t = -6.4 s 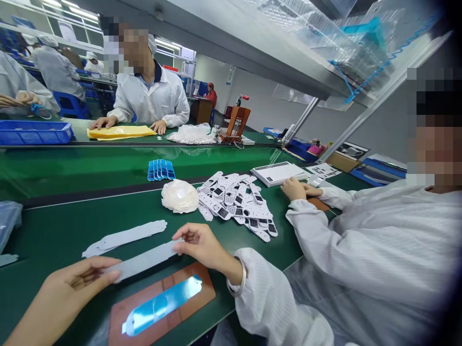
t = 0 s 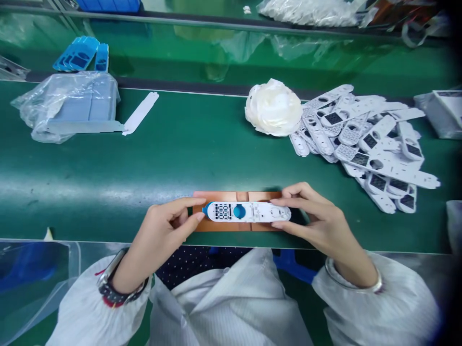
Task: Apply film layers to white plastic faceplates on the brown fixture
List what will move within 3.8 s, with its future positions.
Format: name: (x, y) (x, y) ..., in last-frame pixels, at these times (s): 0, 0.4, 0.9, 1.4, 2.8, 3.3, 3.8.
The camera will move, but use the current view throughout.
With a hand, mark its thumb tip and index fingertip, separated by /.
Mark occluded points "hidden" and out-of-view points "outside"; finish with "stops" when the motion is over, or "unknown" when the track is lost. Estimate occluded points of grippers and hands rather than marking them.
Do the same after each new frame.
blue film strip: (239, 211) (239, 211) (239, 211) (239, 211) outside hidden hidden
white-backed blue film strip: (141, 113) (141, 113) (141, 113) (141, 113) (141, 113) (140, 111) (189, 158)
white plastic faceplate: (249, 211) (242, 208) (243, 207) (245, 205) outside outside outside
left hand: (198, 213)/(205, 203) (208, 217)/(212, 203) (210, 215)/(212, 206) (209, 212)/(210, 206) outside (132, 130)/(140, 119) (182, 161)/(190, 146)

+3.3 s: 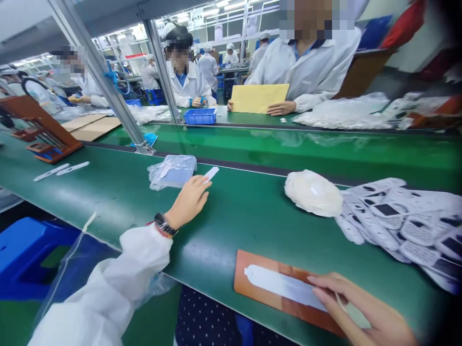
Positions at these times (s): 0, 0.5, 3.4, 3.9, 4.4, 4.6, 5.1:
white-backed blue film strip: (208, 177) (235, 216) hidden hidden (283, 280) stops
left hand: (205, 191)/(210, 185) (231, 219)/(239, 208) (245, 297)/(246, 251) (243, 294)/(246, 253) (239, 285)/(247, 251) (240, 275)/(246, 248) (231, 270)/(246, 245)
right hand: (317, 291)/(311, 287) (336, 301)/(326, 298) unknown

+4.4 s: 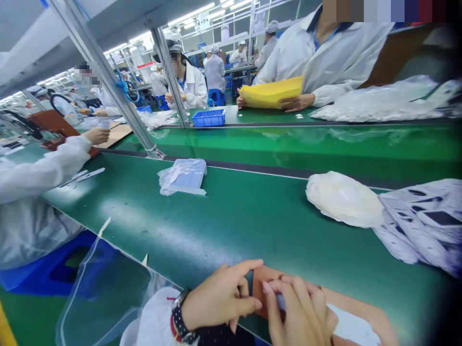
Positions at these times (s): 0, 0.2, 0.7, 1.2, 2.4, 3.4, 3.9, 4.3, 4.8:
white backing liner: (334, 321) (334, 321) (334, 321) (334, 321) (313, 308) (320, 311) (321, 310) (318, 309) outside
left hand: (257, 307)/(264, 265) (258, 294)/(263, 262) (247, 288)/(263, 259) (249, 282)/(263, 266) (264, 285)/(268, 274) (268, 284)/(262, 297) (264, 282)/(261, 291) (263, 283)/(257, 280) (261, 283)/(254, 279)

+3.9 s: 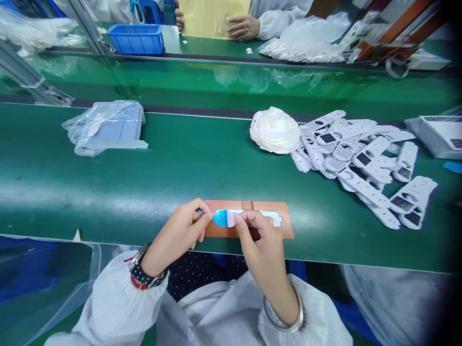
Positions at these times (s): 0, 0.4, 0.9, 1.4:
white backing liner: (253, 217) (251, 218) (335, 220) hidden
left hand: (213, 214)/(211, 221) (212, 215)/(207, 214) (210, 215)/(205, 214) (211, 214)/(204, 212)
right hand: (237, 217)/(234, 224) (248, 214)/(245, 221) (376, 222)/(373, 231) unknown

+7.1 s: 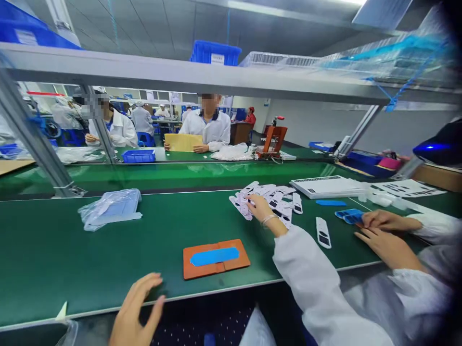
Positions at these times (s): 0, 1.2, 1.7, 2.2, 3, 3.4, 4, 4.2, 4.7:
white plastic faceplate: (250, 202) (228, 284) (226, 260) (221, 247) stops
left hand: (161, 301)/(163, 284) (210, 281)/(214, 293) (204, 257)/(210, 259) (199, 256)/(202, 249) (199, 256)/(201, 252) (200, 256)/(201, 253) (199, 256)/(199, 256) (200, 256)/(199, 255) (199, 255)/(203, 250)
right hand: (239, 201)/(238, 196) (242, 288)/(228, 275) (247, 263)/(242, 246) (237, 250)/(234, 237) (236, 249)/(233, 238) (237, 249)/(232, 238) (237, 247)/(233, 238) (238, 248)/(234, 240) (238, 248)/(235, 246)

